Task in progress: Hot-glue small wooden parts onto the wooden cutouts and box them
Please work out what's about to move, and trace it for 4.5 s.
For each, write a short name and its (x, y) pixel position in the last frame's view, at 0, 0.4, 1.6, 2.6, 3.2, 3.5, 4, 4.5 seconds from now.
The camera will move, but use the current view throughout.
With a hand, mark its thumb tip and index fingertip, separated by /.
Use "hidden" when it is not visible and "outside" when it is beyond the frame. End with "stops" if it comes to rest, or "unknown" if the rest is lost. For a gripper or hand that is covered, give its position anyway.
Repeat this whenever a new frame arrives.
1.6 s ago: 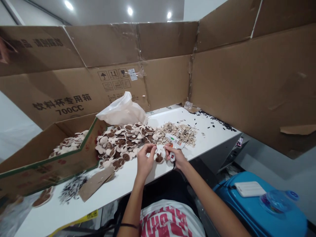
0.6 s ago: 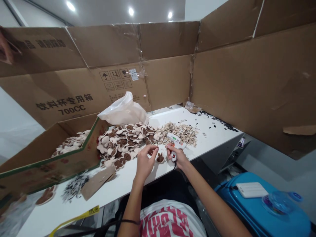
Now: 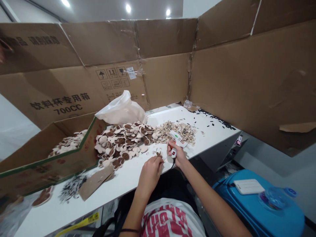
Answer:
small white-backed strip: hidden hidden hidden hidden (128, 168) (161, 149) stops
left hand: (161, 164)/(165, 165) (162, 161)/(165, 162) (159, 161)/(160, 164) (82, 171)/(80, 177) (136, 157)/(135, 164) (163, 151)/(162, 148) (162, 148)/(162, 148) (161, 149)/(160, 148)
right hand: (169, 142)/(169, 144) (169, 142)/(169, 144) (169, 143)/(169, 144) (168, 143)/(168, 144) (168, 143)/(168, 145) (166, 144)/(167, 147) (165, 145)/(165, 148) (162, 149)/(163, 150)

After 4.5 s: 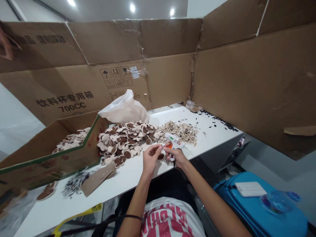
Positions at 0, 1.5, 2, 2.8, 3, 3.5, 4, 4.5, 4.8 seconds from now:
small white-backed strip: hidden hidden hidden hidden (106, 154) (160, 148) stops
left hand: (163, 148)/(162, 147) (134, 147)/(137, 152) (86, 162)/(86, 165) unknown

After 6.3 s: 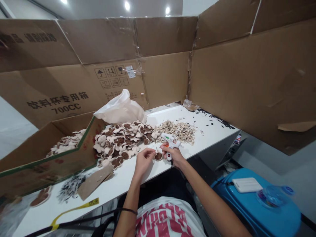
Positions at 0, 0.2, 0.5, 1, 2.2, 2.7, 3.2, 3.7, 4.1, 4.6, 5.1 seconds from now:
left hand: (156, 152)/(156, 152) (156, 153)/(156, 153) (156, 153)/(156, 153) (157, 153)/(157, 153) (162, 157)/(162, 154) stops

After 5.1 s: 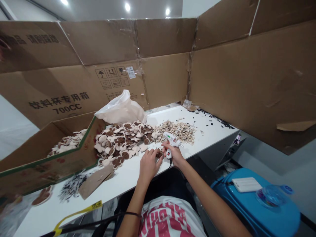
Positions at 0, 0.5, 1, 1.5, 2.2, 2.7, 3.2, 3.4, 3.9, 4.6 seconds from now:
white hot glue gun: (171, 141) (171, 141) (171, 141) (168, 143) (168, 143) (166, 145) (166, 145) (166, 145) (166, 145) (167, 143)
brown and cream cutout: (159, 154) (158, 154) (155, 153) (153, 151) (155, 151) (156, 154) (156, 154) (156, 153) (156, 155) (156, 151)
left hand: (161, 156)/(161, 155) (161, 157)/(160, 152) (160, 157)/(156, 151) (157, 153)/(150, 147) (152, 150)/(152, 147) (153, 149)/(152, 151) (140, 148)/(144, 156) (151, 149)/(149, 150) (154, 150)/(154, 151) (153, 150)/(155, 151)
right hand: (163, 143)/(162, 145) (163, 143)/(163, 145) (164, 143)/(163, 145) (159, 149)/(159, 149) (158, 151)/(159, 149) (156, 154)/(159, 149) (156, 154)/(159, 149) (156, 154)/(158, 151) (155, 155)/(158, 150) (158, 150)/(159, 148)

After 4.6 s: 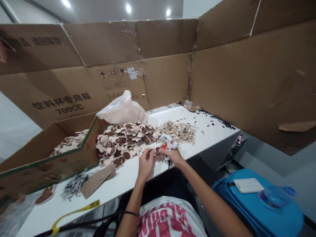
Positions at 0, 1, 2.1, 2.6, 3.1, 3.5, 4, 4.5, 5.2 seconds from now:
white hot glue gun: (168, 143) (169, 142) (169, 142) (168, 144) (166, 146) (164, 148) (163, 149) stops
brown and cream cutout: (157, 151) (159, 153) (153, 151) (146, 152) (145, 151) (143, 151) stops
left hand: (154, 150)/(156, 151) (160, 155)/(159, 156) (153, 150)/(153, 149) (148, 150)/(144, 146) (147, 150)/(143, 147) stops
right hand: (159, 150)/(160, 148) (160, 149)/(161, 146) (162, 145)/(163, 146) (161, 147)/(162, 151) (160, 149)/(161, 155) (159, 152)/(162, 160) (159, 155)/(162, 162) (160, 157)/(162, 163) (161, 157)/(162, 163)

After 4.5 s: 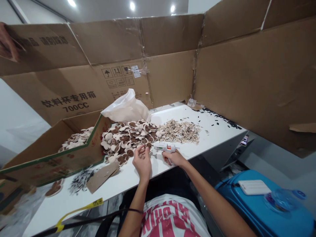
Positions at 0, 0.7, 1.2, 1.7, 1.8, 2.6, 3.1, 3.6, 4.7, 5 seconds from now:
white hot glue gun: (165, 147) (165, 148) (165, 148) (166, 147) (166, 147) (174, 141) (176, 140) stops
brown and cream cutout: (145, 149) (145, 148) (145, 149) (144, 148) (144, 148) (161, 150) (165, 147) stops
left hand: (148, 148)/(144, 146) (149, 147)/(144, 146) (148, 147)/(144, 146) (147, 148)/(143, 145) (147, 148)/(143, 145) (159, 150)/(159, 146) (148, 148)/(149, 145) (157, 153)/(158, 148) (151, 148)/(153, 154) (154, 148)/(155, 155)
right hand: (163, 155)/(165, 161) (164, 155)/(165, 161) (164, 155)/(165, 160) (164, 154)/(165, 160) (163, 154)/(165, 160) (167, 142)/(166, 146) (167, 142)/(169, 144) (168, 140)/(170, 142) stops

